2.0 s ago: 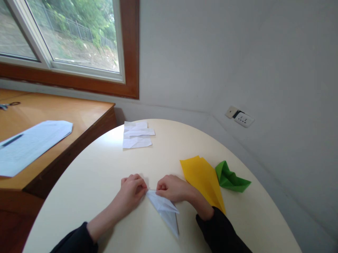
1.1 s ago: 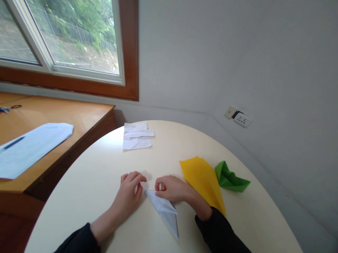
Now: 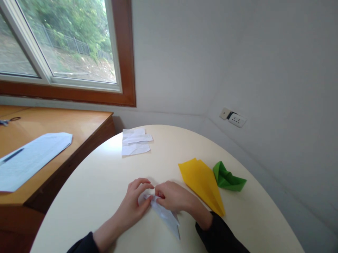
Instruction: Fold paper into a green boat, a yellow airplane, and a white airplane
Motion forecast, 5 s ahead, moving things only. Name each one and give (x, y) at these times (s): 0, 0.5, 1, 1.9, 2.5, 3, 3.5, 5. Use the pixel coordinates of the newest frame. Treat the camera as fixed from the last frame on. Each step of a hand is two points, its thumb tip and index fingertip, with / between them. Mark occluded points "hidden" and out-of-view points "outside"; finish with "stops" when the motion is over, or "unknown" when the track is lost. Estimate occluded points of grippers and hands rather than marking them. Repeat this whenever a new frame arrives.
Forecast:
white folded paper airplane: (164, 213) (146, 191) (149, 189) (157, 194) (161, 195) (155, 201) (152, 198) (152, 197)
left hand: (149, 195)/(154, 190) (143, 190)/(147, 189) (143, 193)/(148, 198) (144, 200)/(149, 204) (155, 196)/(156, 198) (155, 191)/(156, 195) (156, 189)/(157, 190) (151, 184)/(150, 183)
right hand: (158, 199)/(158, 201) (151, 188)/(150, 190) (150, 190)/(151, 193) (168, 194)/(165, 197) (165, 197)/(161, 200) (166, 196)/(165, 197) (170, 192)/(169, 195) (169, 198)/(164, 197)

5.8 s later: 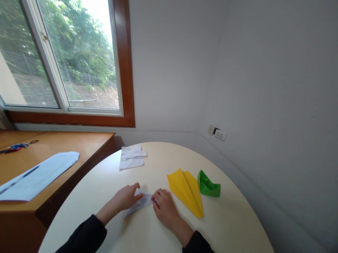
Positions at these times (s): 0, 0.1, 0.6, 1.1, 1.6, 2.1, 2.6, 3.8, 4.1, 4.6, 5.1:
white folded paper airplane: (142, 202) (142, 201) (143, 200) (145, 192) (144, 187) (144, 186) (146, 190) (147, 196) (147, 193) stops
left hand: (141, 193)/(139, 189) (141, 196)/(140, 189) (139, 194)/(140, 190) (138, 189)/(141, 183) (141, 190)/(139, 183) (142, 189)/(141, 188) (143, 190)/(141, 192) (146, 196)/(146, 196) (144, 197)/(147, 193) stops
right hand: (156, 202)/(151, 201) (156, 202)/(151, 202) (156, 202)/(151, 202) (157, 197)/(151, 194) (154, 198)/(147, 189) (150, 206)/(139, 199) (150, 200)/(153, 186) (146, 203)/(144, 189) (147, 201)/(144, 193) (149, 202)/(141, 192) (150, 203)/(141, 191)

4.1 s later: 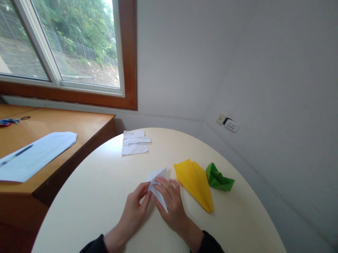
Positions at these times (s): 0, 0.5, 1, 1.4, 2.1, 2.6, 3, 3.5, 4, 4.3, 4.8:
white folded paper airplane: (156, 187) (156, 187) (155, 187) (156, 187) (155, 185) (154, 183) (153, 182) (151, 179) (150, 179) (151, 181) (152, 182)
left hand: (153, 191)/(155, 186) (151, 191)/(155, 184) (152, 190)/(155, 184) (152, 190)/(156, 186) (152, 191)/(155, 187) (148, 188)/(152, 186) (147, 186)/(147, 192) (147, 185)/(145, 190) (148, 184)/(146, 185) (147, 184)/(147, 184) (146, 189)/(149, 186)
right hand: (157, 195)/(153, 187) (158, 197)/(150, 187) (159, 198)/(150, 186) (161, 198)/(149, 188) (162, 199)/(147, 189) (163, 205)/(146, 189) (162, 208)/(145, 192) (159, 200)/(143, 195) (157, 202)/(145, 202) (161, 206)/(153, 211) (162, 198)/(157, 193)

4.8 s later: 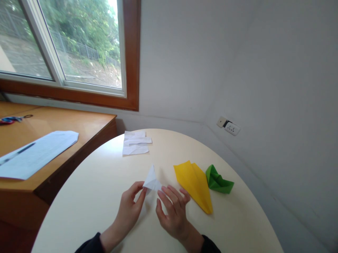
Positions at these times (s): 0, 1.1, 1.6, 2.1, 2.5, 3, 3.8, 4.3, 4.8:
white folded paper airplane: (152, 182) (152, 183) (152, 183) (150, 188) (151, 190) (151, 192) (153, 193) (153, 190) (150, 191)
left hand: (147, 189)/(150, 187) (147, 192)/(152, 187) (148, 191)/(151, 189) (149, 186)/(149, 184) (151, 186)/(150, 186) (153, 187)/(148, 190) (152, 188)/(147, 177) (149, 186)/(151, 183) (155, 184)/(156, 178)
right hand: (162, 199)/(157, 193) (161, 201)/(152, 189) (160, 202)/(150, 192) (160, 203)/(151, 191) (155, 205)/(152, 190) (157, 198)/(156, 187) (161, 191)/(163, 179) (165, 188)/(163, 179) (155, 198)/(150, 190)

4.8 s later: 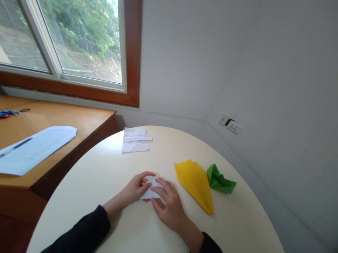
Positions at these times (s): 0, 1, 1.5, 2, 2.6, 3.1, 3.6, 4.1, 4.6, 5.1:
white folded paper airplane: (151, 190) (150, 192) (155, 185) (155, 185) (156, 184) (155, 184) (153, 183) (154, 184) (155, 184) (156, 178)
left hand: (155, 183)/(157, 177) (152, 184)/(157, 174) (152, 183)/(154, 182) (154, 192)/(157, 183) (153, 188)/(155, 184) (153, 183)/(153, 188) (150, 179)/(149, 182) (149, 181)/(148, 185) (149, 180)/(151, 182) (148, 175)/(151, 174)
right hand: (156, 198)/(150, 189) (153, 199)/(149, 192) (158, 192)/(154, 185) (159, 191)/(154, 186) (158, 192)/(154, 186) (159, 191)/(155, 186) (161, 189)/(156, 186) (161, 188)/(156, 188) (162, 186)/(159, 186) (166, 183)/(165, 179)

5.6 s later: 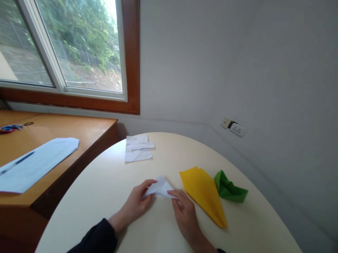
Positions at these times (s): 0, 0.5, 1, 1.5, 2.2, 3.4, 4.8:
white folded paper airplane: (161, 188) (161, 190) (163, 195) stops
left hand: (153, 195)/(157, 183) (155, 194)/(158, 193) (161, 198)/(157, 199) (162, 195)/(158, 190) (161, 193)/(163, 188) (163, 199)/(164, 185) (163, 208)/(165, 187)
right hand: (175, 198)/(167, 193) (170, 198)/(167, 197) (169, 203)/(168, 207) (171, 208)/(160, 200) (167, 209)/(155, 199) (166, 206)/(160, 193) (169, 201)/(163, 202)

